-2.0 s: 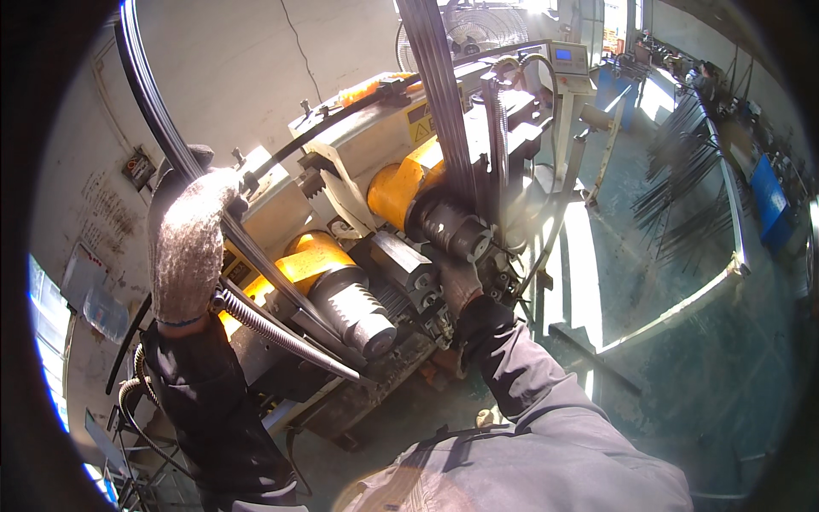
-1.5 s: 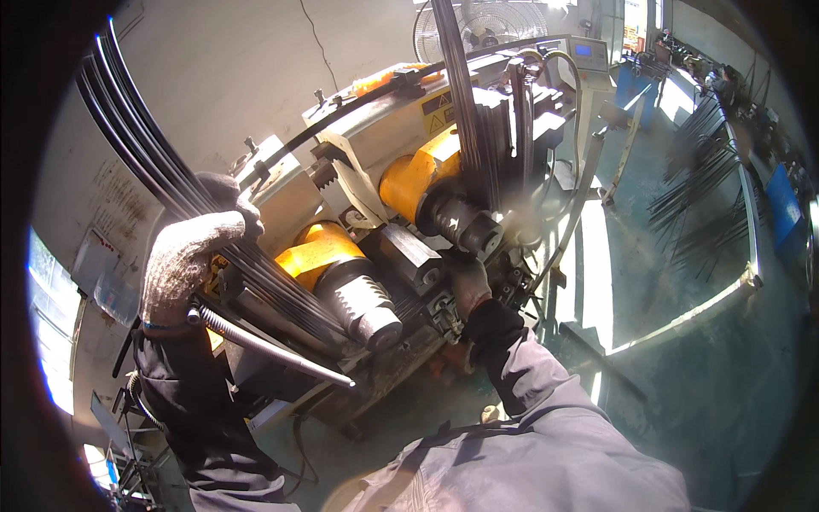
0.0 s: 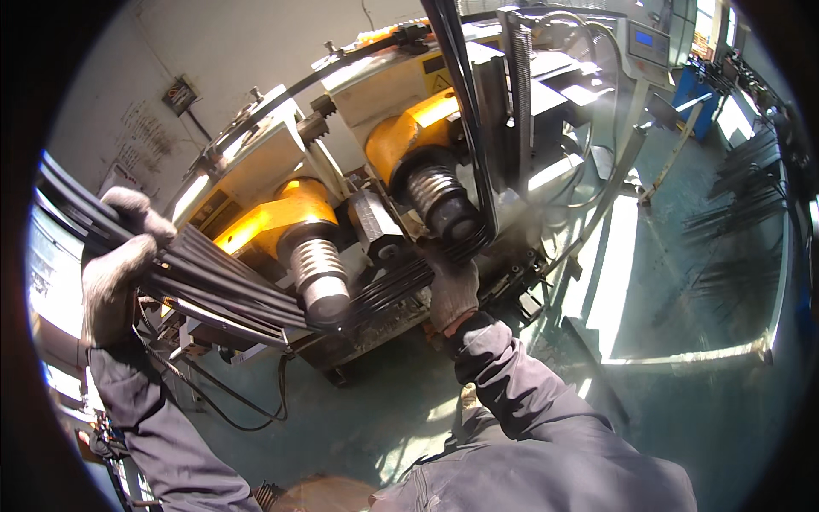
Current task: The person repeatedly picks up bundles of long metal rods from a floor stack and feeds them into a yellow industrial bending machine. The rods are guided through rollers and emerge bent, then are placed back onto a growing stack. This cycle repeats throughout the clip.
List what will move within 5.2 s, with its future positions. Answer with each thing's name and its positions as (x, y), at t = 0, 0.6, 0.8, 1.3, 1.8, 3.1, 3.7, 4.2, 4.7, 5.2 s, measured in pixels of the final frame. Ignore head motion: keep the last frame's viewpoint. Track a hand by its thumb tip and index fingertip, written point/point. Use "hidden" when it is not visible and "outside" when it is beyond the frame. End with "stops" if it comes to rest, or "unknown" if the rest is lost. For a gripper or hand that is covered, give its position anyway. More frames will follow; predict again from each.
bundle of dark metal rods: (403, 282) (755, 395) (784, 342) hidden hidden hidden hidden hidden hidden hidden
left hand: (143, 247)/(140, 210) (438, 458)/(456, 451) (518, 457)/(525, 452) (605, 453)/(600, 441) outside outside outside outside outside outside
right hand: (432, 246)/(431, 237) (740, 389)/(740, 387) (781, 345)/(784, 343) (756, 297)/(755, 293) (569, 453)/(573, 440) outside outside outside (431, 479)/(432, 478) (512, 376)/(513, 354)

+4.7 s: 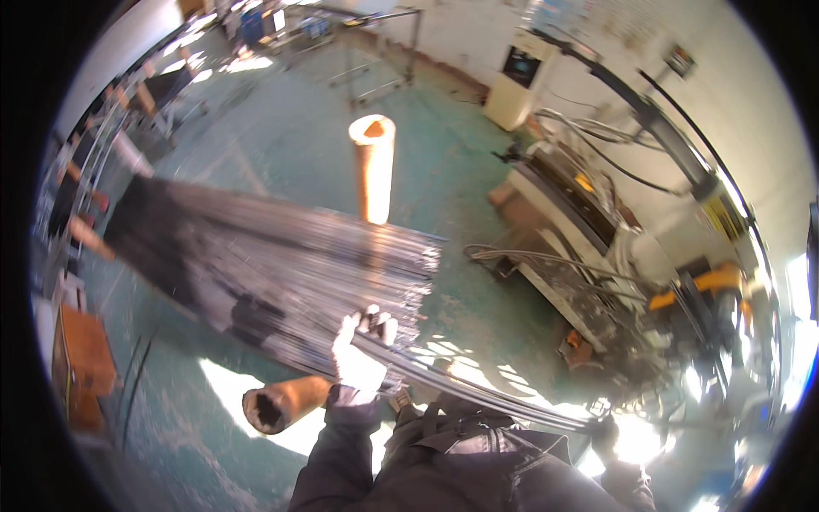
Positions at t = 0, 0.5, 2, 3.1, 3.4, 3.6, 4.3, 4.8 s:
bundle of dark metal rods: (377, 351) (568, 369) (706, 337) (710, 339) (729, 334) (730, 327) (715, 310) (707, 363)
left hand: (349, 323)/(364, 322) (445, 258)/(457, 256) (646, 218)/(647, 225) (657, 237)/(660, 246) (655, 239)/(659, 243) (624, 196)/(628, 200) (536, 118)/(529, 115) (517, 106)/(526, 118)
right hand: (598, 419)/(598, 419) (670, 418)/(675, 412) (712, 346)/(706, 345) (715, 357)/(705, 350) (687, 382)/(681, 382) (661, 402)/(654, 407) (609, 397)/(598, 405) (607, 382)/(599, 390)

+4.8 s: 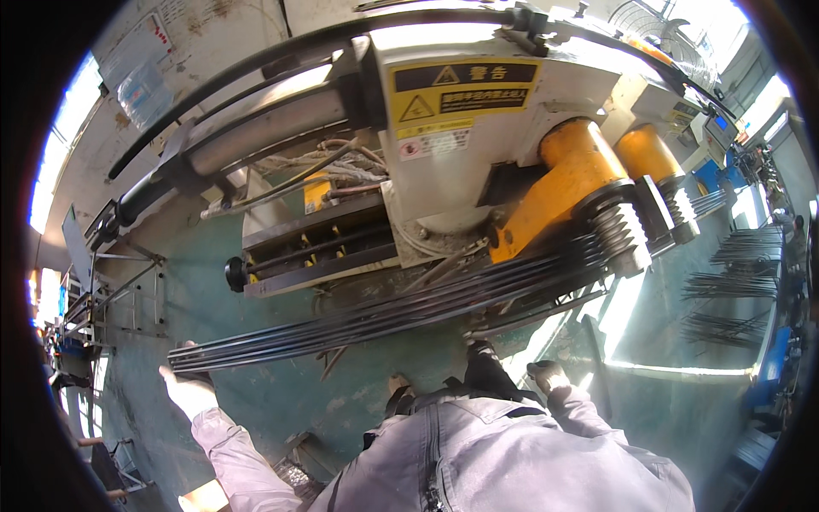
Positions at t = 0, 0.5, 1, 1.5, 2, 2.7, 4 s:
bundle of dark metal rods: (633, 241) (622, 266) (612, 245) (623, 241) (610, 240) (653, 252) (648, 254)
left hand: (162, 367)/(177, 345) (348, 344)/(349, 335) (359, 331)/(373, 313) (297, 336)/(307, 324) (236, 303)/(250, 267) (611, 5)/outside (684, 53)/(659, 42)
right hand: (530, 367)/(532, 372) (571, 338)/(573, 345) (563, 332)/(563, 337) (650, 256)/(636, 247) (605, 236)/(603, 229) (640, 215)/(634, 200) (636, 214)/(629, 201)

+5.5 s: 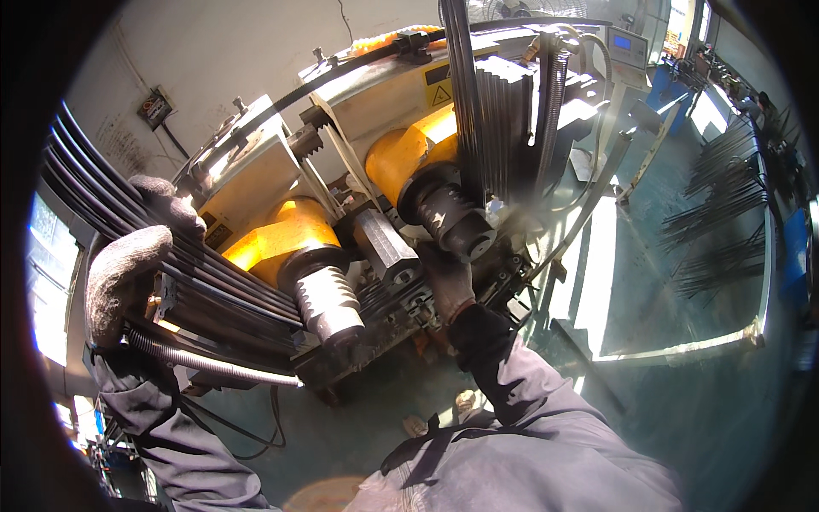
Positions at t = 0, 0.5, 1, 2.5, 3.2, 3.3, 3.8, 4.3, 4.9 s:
bundle of dark metal rods: (399, 289) (397, 294) (466, 327) hidden hidden hidden hidden hidden hidden
left hand: (151, 228)/(167, 193) (154, 233)/(162, 195) (136, 380)/(111, 311) (561, 482)/(556, 479) outside unknown
right hand: (419, 255)/(417, 250) (416, 260)/(419, 249) (459, 282)/(453, 277) (625, 389)/(620, 377) (419, 507)/(410, 494) outside outside outside outside

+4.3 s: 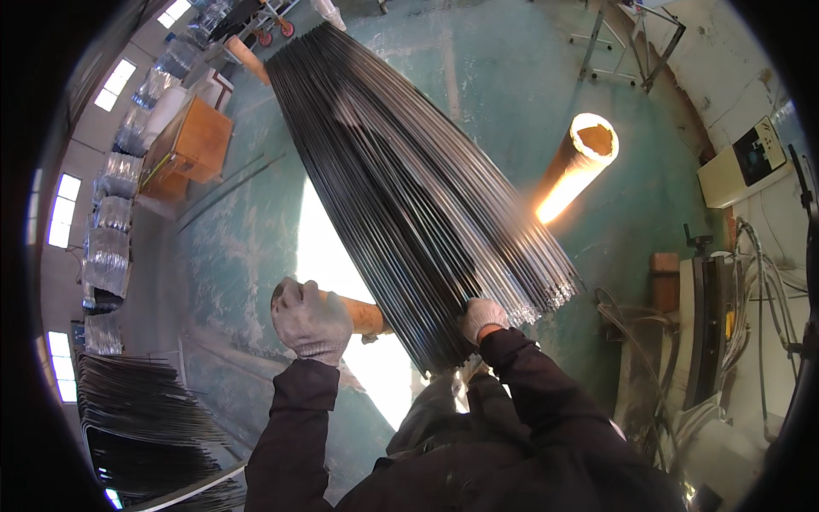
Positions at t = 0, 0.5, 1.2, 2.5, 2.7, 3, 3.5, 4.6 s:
bundle of dark metal rods: (397, 211) (391, 200) (429, 290) outside outside outside stops
left hand: (325, 296)/(310, 293) (332, 302)/(320, 292) (456, 308)/(460, 317) (740, 437)/(740, 439) (753, 413)/(749, 418) (735, 412)/(729, 417) (737, 399)/(729, 408) (715, 465)/(710, 463)
right hand: (458, 319)/(472, 313) (463, 304)/(476, 313) (562, 496)/(563, 502) outside outside outside outside outside

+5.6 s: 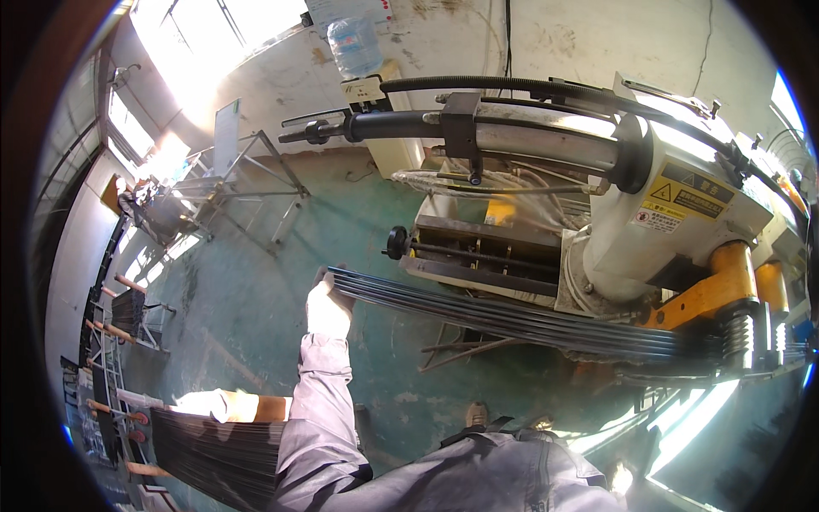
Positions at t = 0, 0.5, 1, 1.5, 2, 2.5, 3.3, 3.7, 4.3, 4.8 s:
bundle of dark metal rods: (714, 348) (741, 359) (719, 390) (713, 370) (723, 347) (734, 344) (745, 352) (746, 354) stops
left hand: (325, 275)/(329, 263) (314, 271)/(329, 265) (485, 353)/(485, 350) (530, 357)/(527, 345) (531, 337)/(545, 338) (520, 296)/(533, 283) (769, 149)/(758, 110) (798, 181)/(793, 179) (804, 209)/(804, 203) (805, 221)/(807, 212)
right hand: (622, 456)/(615, 462) (619, 433)/(613, 439) (635, 412)/(634, 416) (642, 417)/(639, 421) (719, 405)/(712, 403) (745, 353)/(738, 344) (741, 330)/(746, 318) (749, 331)/(746, 321) (739, 332)/(740, 320) (740, 335)/(744, 320)

